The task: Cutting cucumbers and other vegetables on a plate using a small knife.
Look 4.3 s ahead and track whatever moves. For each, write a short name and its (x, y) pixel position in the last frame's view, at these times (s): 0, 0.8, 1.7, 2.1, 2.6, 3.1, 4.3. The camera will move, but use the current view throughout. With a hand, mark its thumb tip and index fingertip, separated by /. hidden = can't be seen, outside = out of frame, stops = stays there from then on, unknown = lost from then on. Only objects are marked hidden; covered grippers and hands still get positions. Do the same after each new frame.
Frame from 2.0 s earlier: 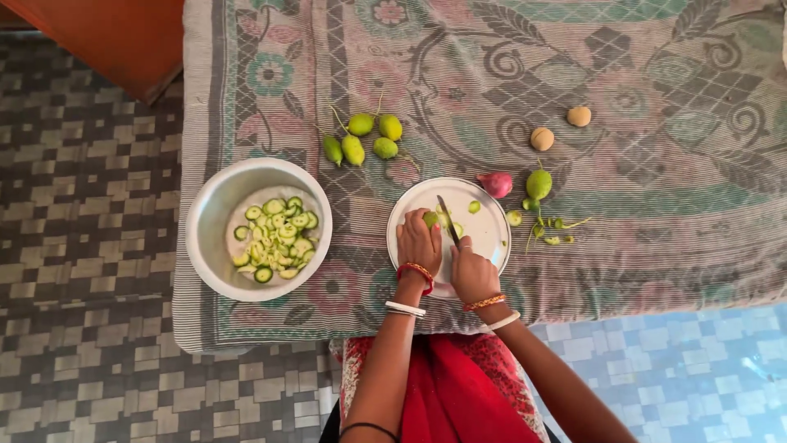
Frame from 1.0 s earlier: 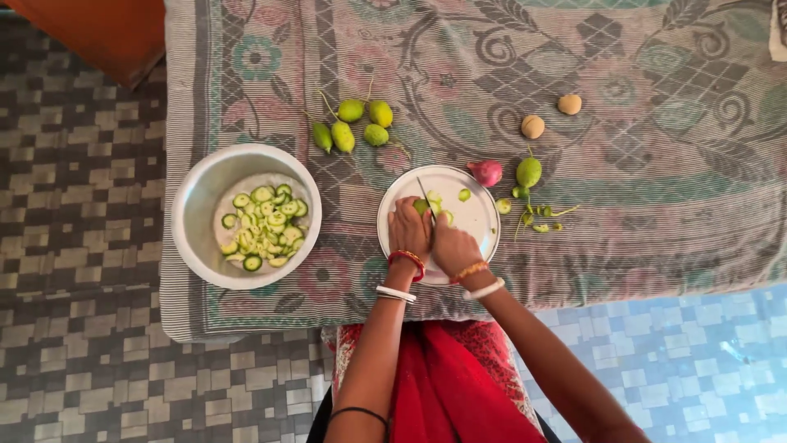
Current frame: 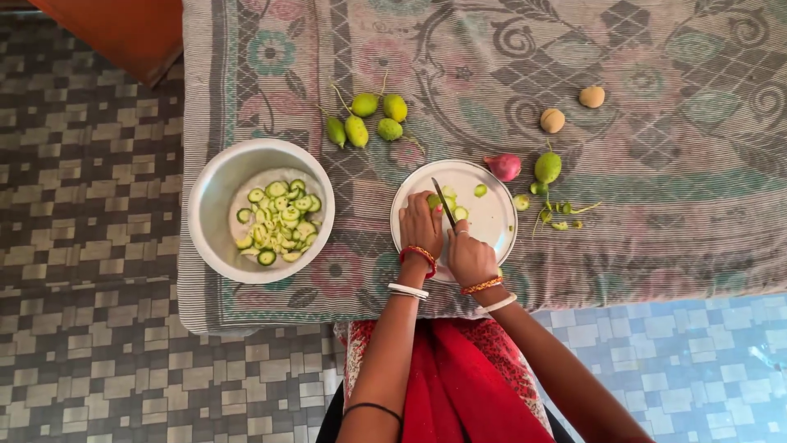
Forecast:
small knife with blue handle: (448, 212) (447, 211) (449, 223) (478, 232) (454, 204) (450, 222) (441, 200)
small green gourd with cut end: (434, 202) (434, 203) (435, 208) (435, 213) (439, 224) (435, 219) (433, 207)
left hand: (439, 206)/(432, 194) (439, 203)/(431, 199) (439, 205)/(432, 201) (437, 214)/(432, 206) (441, 236)/(438, 210) (445, 229)/(434, 207) (437, 217)/(432, 198)
right hand: (449, 232)/(459, 233) (456, 235)/(464, 226) (458, 247)/(462, 232) (476, 251)/(481, 251) (449, 226)/(453, 210) (453, 242)/(460, 243) (446, 226)/(456, 226)

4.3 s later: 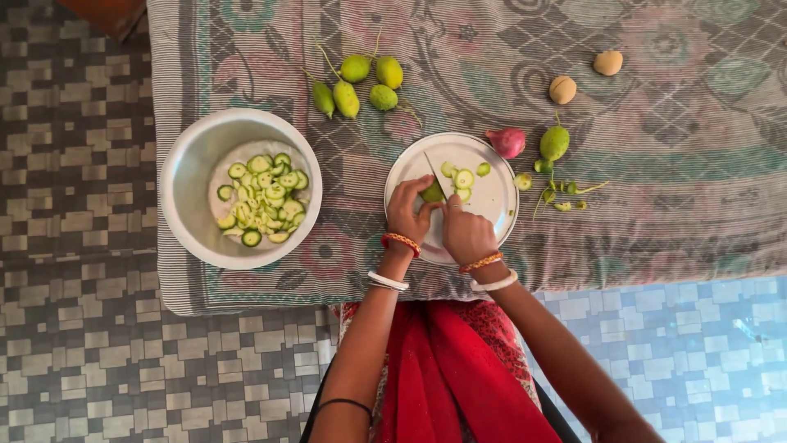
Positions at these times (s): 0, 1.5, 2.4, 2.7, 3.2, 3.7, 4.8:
small knife with blue handle: (440, 183) (444, 199) (462, 210) (443, 200) (442, 195) (437, 193) (443, 204)
right hand: (445, 211)/(455, 211) (447, 222)/(459, 216) (462, 231)/(472, 226) (448, 221)/(458, 218) (443, 216)/(454, 213) (444, 214)/(453, 205) (447, 226)/(458, 224)

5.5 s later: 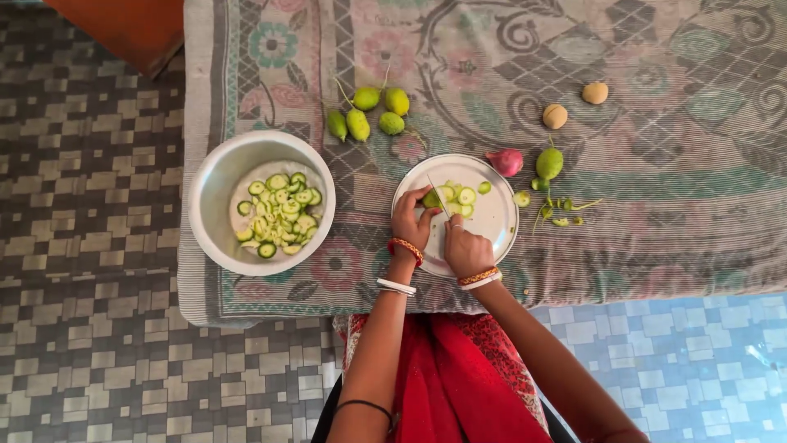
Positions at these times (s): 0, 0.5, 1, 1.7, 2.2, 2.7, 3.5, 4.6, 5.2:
small knife with blue handle: (443, 204) (440, 200) (442, 202) (443, 212) (449, 236) (471, 218) (466, 225) (448, 213) (444, 209)
left hand: (438, 206)/(429, 188) (437, 205)/(428, 188) (440, 206)/(428, 189) (432, 206)/(425, 189) (432, 213)/(425, 195) (442, 221)/(432, 198) (435, 214)/(432, 196) stops
right hand: (446, 226)/(456, 228) (448, 220)/(454, 213) (447, 226)/(455, 221) (447, 233)/(454, 218) (458, 260)/(463, 245) (468, 236)/(464, 240) (470, 245)/(467, 245) (452, 234)/(458, 230) (448, 231)/(458, 231)

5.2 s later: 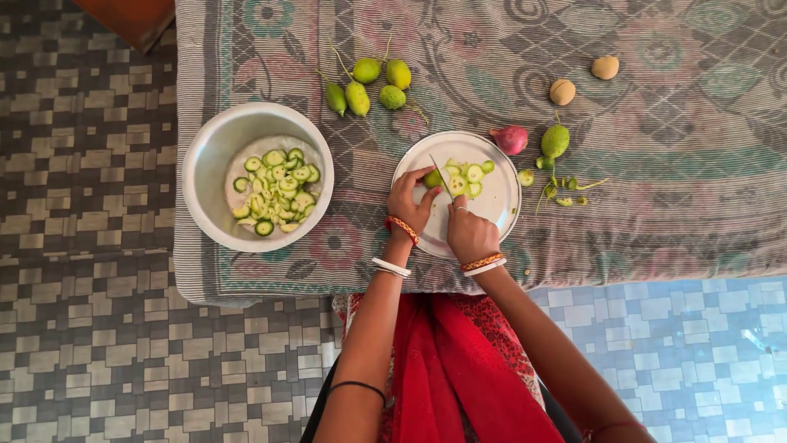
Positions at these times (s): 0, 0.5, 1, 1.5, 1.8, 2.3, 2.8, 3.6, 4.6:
small knife with blue handle: (446, 186) (442, 175) (445, 179) (442, 185) (441, 182) (444, 189) (464, 217) (444, 188) (439, 179)
right hand: (450, 209)/(461, 209) (448, 204)/(459, 196) (449, 207)/(457, 198) (448, 209)/(458, 196) (447, 208)/(456, 205) (448, 214)/(456, 202) (468, 240)/(476, 235) (446, 204)/(456, 192) (447, 204)/(452, 189)

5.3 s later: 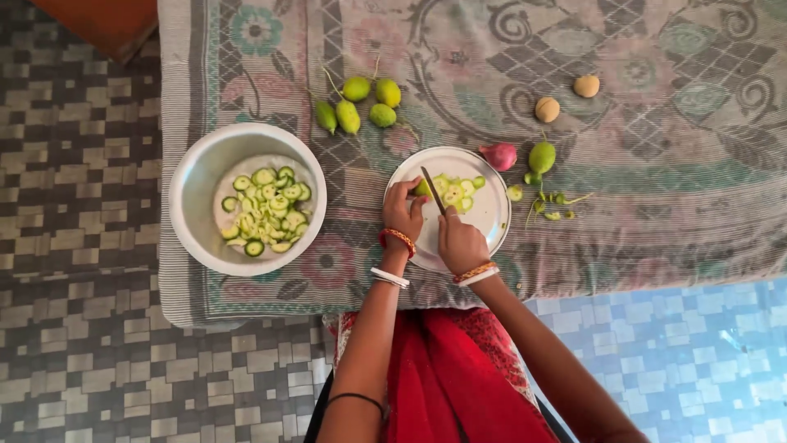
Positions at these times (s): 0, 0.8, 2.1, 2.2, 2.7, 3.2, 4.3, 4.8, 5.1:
small knife with blue handle: (437, 197) (429, 190) (455, 220) (464, 209) (441, 184) (441, 193) (437, 199) (433, 193) (431, 192)
left hand: (425, 195)/(419, 182) (423, 193)/(418, 183) (426, 196)/(418, 178) (432, 198)/(419, 176) (428, 211)/(420, 186) (437, 212)/(422, 188) (434, 206)/(425, 186) stops
right hand: (440, 219)/(449, 216) (439, 215)/(442, 195) (460, 240)/(468, 230) (466, 232)/(469, 234) (426, 210)/(440, 200) (446, 215)/(450, 214) (442, 220)/(451, 221) (439, 218)/(448, 215) (437, 217)/(445, 206)

